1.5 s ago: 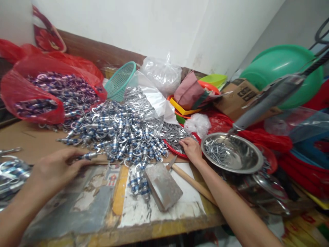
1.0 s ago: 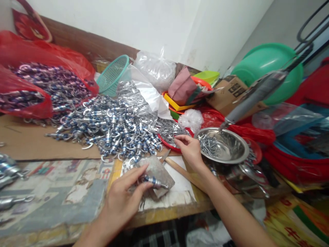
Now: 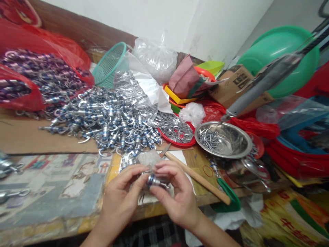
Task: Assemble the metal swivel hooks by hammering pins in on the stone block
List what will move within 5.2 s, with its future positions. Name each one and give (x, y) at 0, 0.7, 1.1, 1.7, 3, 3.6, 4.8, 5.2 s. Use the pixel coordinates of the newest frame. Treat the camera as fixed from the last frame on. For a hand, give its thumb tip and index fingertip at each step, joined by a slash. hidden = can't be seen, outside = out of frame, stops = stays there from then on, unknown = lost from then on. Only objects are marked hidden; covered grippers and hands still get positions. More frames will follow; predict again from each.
silver swivel hook with blue bands: (153, 180) (155, 183) (156, 186) (147, 184) (148, 183) (149, 184) (151, 187) (155, 182)
small hammer with wooden handle: (195, 176) (195, 176) (195, 176) (195, 176) (195, 176) (179, 164) (183, 164) (193, 173)
left hand: (146, 175)/(149, 172) (149, 184)/(156, 183) (146, 189)/(158, 188) (147, 185)/(140, 160) (152, 187)/(142, 153) (152, 188)/(142, 153) (150, 189)/(149, 181) (153, 179)/(156, 180)
right hand: (154, 186)/(156, 174) (171, 199)/(156, 195) (172, 195)/(153, 195) (157, 179)/(153, 180) (155, 181)/(152, 185) (175, 160)/(173, 155) (179, 161)/(175, 154) (179, 138)/(175, 137)

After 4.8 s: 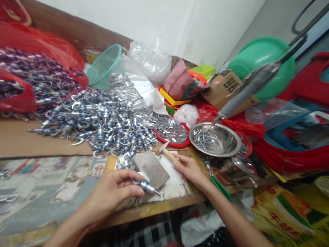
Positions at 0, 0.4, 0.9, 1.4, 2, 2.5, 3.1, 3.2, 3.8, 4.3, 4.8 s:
silver swivel hook with blue bands: (147, 187) (151, 182) (149, 178) (147, 182) (152, 183) (150, 183) (146, 188) (146, 188) (146, 187) (144, 184) (146, 189)
small hammer with wooden handle: (177, 163) (187, 172) stops
left hand: (146, 188)/(145, 181) (148, 179)/(151, 179) (146, 181)/(149, 165) (146, 184)/(152, 181) (146, 184)/(149, 191) (150, 186)/(150, 176) (148, 187)/(146, 160) (147, 188)/(148, 164) (146, 179)/(139, 172) (144, 179)/(140, 165) (144, 181)/(149, 179)
right hand: (175, 161)/(171, 154) (175, 139)/(170, 138) (156, 165)/(149, 165) (155, 184)/(153, 169) (164, 198)/(153, 192) (159, 192)/(150, 189) (174, 138)/(171, 132) (173, 139)/(171, 132) (173, 137)/(171, 133) (149, 188)/(148, 193) (162, 182)/(154, 178)

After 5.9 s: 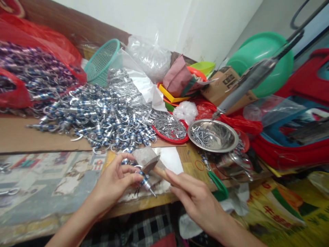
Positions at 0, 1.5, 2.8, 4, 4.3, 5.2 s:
silver swivel hook with blue bands: (145, 181) (147, 175) (146, 173) (143, 175) (143, 175) (140, 173)
small hammer with wooden handle: (169, 177) (181, 165) stops
left hand: (144, 173)/(136, 160) (145, 177)/(149, 164) (149, 171)/(143, 156) (143, 173)/(136, 158) stops
right hand: (176, 183)/(165, 165) (153, 176)/(149, 176) (167, 120)/(161, 117) (173, 128)/(170, 128) (157, 152)/(152, 153) (151, 179)/(141, 174)

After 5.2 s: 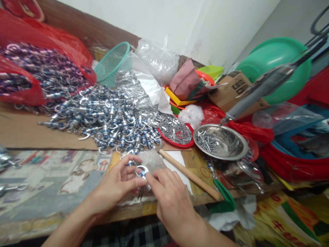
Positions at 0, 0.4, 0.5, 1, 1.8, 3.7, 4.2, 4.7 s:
small hammer with wooden handle: (189, 175) (189, 175) (189, 175) (184, 166) (189, 171) (181, 169) (185, 172) (185, 172)
silver swivel hook with blue bands: hidden hidden hidden hidden hidden hidden (106, 144) (109, 158)
left hand: (149, 177)/(142, 162) (149, 177)/(142, 163) (149, 177)/(142, 162) (148, 179)/(141, 163) (135, 175)/(127, 157) unknown
right hand: (155, 184)/(145, 179) (155, 189)/(145, 182) (156, 189)/(145, 180) (180, 167)/(179, 164) (187, 178)/(184, 163) (176, 151)/(173, 147) (171, 133)/(170, 133) (177, 134)/(174, 133)

